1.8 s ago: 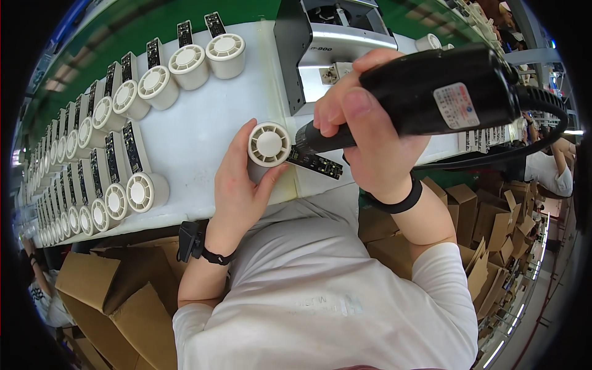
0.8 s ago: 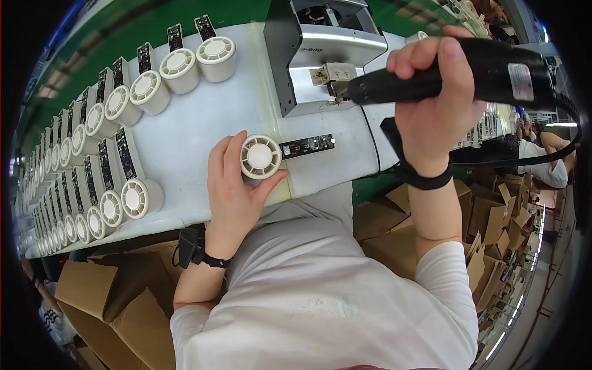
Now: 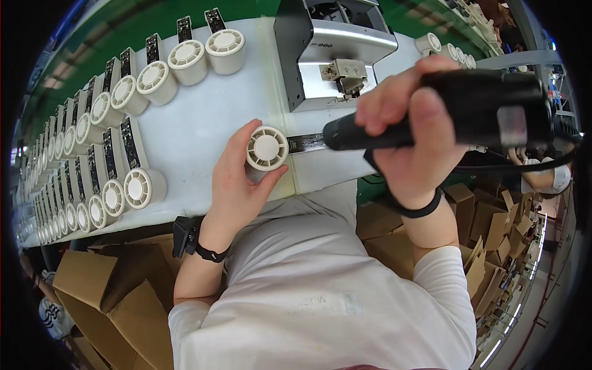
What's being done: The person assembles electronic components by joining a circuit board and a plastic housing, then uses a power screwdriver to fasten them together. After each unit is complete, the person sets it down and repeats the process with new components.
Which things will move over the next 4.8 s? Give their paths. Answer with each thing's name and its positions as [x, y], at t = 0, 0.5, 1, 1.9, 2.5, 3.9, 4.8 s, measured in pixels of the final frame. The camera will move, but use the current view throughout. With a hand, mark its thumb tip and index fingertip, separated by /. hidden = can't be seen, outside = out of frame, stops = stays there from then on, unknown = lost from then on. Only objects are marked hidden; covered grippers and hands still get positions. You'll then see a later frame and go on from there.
black electric screwdriver: [439, 113] [411, 119] [403, 113] [416, 126] [412, 129] [407, 130] [417, 134]
white handheld fan housing with circuit board: [274, 148] [272, 148] [270, 149] [285, 157] [177, 163] hidden [172, 172]
white handheld fan housing with circuit board: [428, 45] [428, 45] [428, 45] [428, 45] [428, 45] [444, 56] [299, 158]
right hand: [417, 95]/[418, 56] [326, 116]/[353, 76] [335, 112]/[352, 66] [424, 101]/[418, 81] [433, 114]/[426, 112] [414, 116]/[406, 110] [435, 117]/[426, 114]

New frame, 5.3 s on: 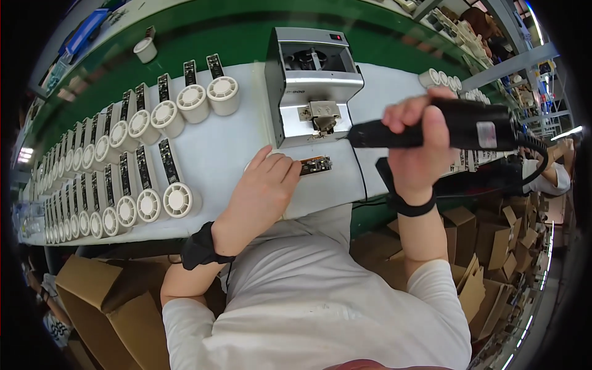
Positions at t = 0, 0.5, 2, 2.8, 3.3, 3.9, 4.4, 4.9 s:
black electric screwdriver: [433, 128] [397, 88] [392, 141] [410, 108] [395, 131] [390, 158] [385, 162] [391, 93]
white handheld fan housing with circuit board: [278, 168] [280, 167] [268, 179] [265, 179] [259, 183] stops
left hand: [290, 184]/[298, 167] [286, 180]/[289, 162] [287, 187]/[286, 179] [282, 192]/[286, 173] [267, 198]/[240, 160] stops
right hand: [434, 112]/[430, 88] [366, 76]/[370, 56] [370, 137]/[374, 114] [391, 90]/[397, 64] [377, 118]/[377, 91] [372, 154]/[376, 129] [362, 161]/[369, 135] [372, 65]/[379, 58]

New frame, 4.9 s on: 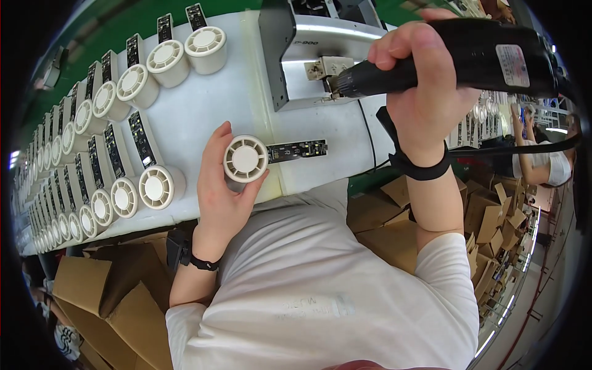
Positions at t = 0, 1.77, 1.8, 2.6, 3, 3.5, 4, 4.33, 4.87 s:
black electric screwdriver: [444, 60] [384, 91] [382, 90] [442, 49] [439, 127] [393, 138] [385, 153] [388, 123] [423, 123]
white handheld fan housing with circuit board: [253, 157] [251, 149] [252, 149] [262, 155] [265, 153] [262, 153] [262, 156] [257, 152] [233, 185]
left hand: [258, 166]/[228, 129] [261, 163]/[230, 123] [260, 163]/[230, 123] [270, 172]/[238, 129] [268, 171]/[242, 127] [270, 171]/[243, 127] [269, 172]/[244, 131] [267, 173]/[245, 128] [249, 217]/[233, 178]
right hand: [427, 21]/[429, 14] [283, 101]/[302, 66] [281, 102]/[299, 67] [397, 22]/[408, 14] [431, 108]/[431, 58] [335, 142]/[345, 75] [308, 161]/[332, 108] [306, 144]/[326, 91] [441, 110]/[434, 108]

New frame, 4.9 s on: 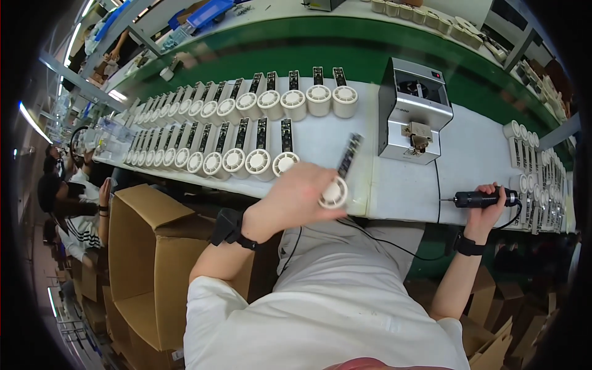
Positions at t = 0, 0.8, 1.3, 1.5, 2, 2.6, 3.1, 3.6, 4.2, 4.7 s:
black electric screwdriver: [485, 198] [472, 204] [471, 203] [469, 203] [476, 211] [497, 156] [467, 111] [478, 157] [476, 160] [472, 162]
white handheld fan housing with circuit board: [336, 187] [318, 160] stops
white handheld fan housing with circuit board: [516, 189] [516, 189] [517, 187] [511, 188] [383, 192] [375, 188] [373, 181] stops
left hand: [336, 215]/[337, 183] [397, 155]/[402, 123] [507, 184]/[521, 174] [500, 189]/[513, 169] [381, 209]/[372, 164] [370, 200]/[367, 171] [378, 192]/[383, 183] stops
right hand: [500, 186]/[495, 184] [481, 194]/[476, 188] [476, 194]/[471, 185] [474, 195]/[468, 185] [489, 203]/[480, 192] [486, 139]/[491, 126] [444, 98]/[452, 86] [470, 144]/[473, 129] [463, 146]/[470, 136] [454, 151]/[462, 144]

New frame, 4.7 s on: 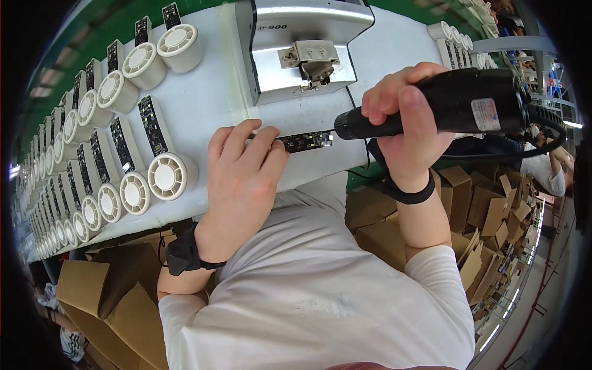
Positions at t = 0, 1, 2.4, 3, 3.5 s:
black electric screwdriver: [433, 106] [446, 124] [434, 145] [419, 39] [403, 94]
left hand: [275, 159]/[276, 148] [268, 170]/[235, 123] [264, 169]/[236, 125] [265, 168]/[235, 122] [262, 169]/[233, 120]
right hand: [396, 88]/[409, 74] [454, 103]/[442, 59] [420, 131]/[419, 96] outside [384, 74]/[362, 24]

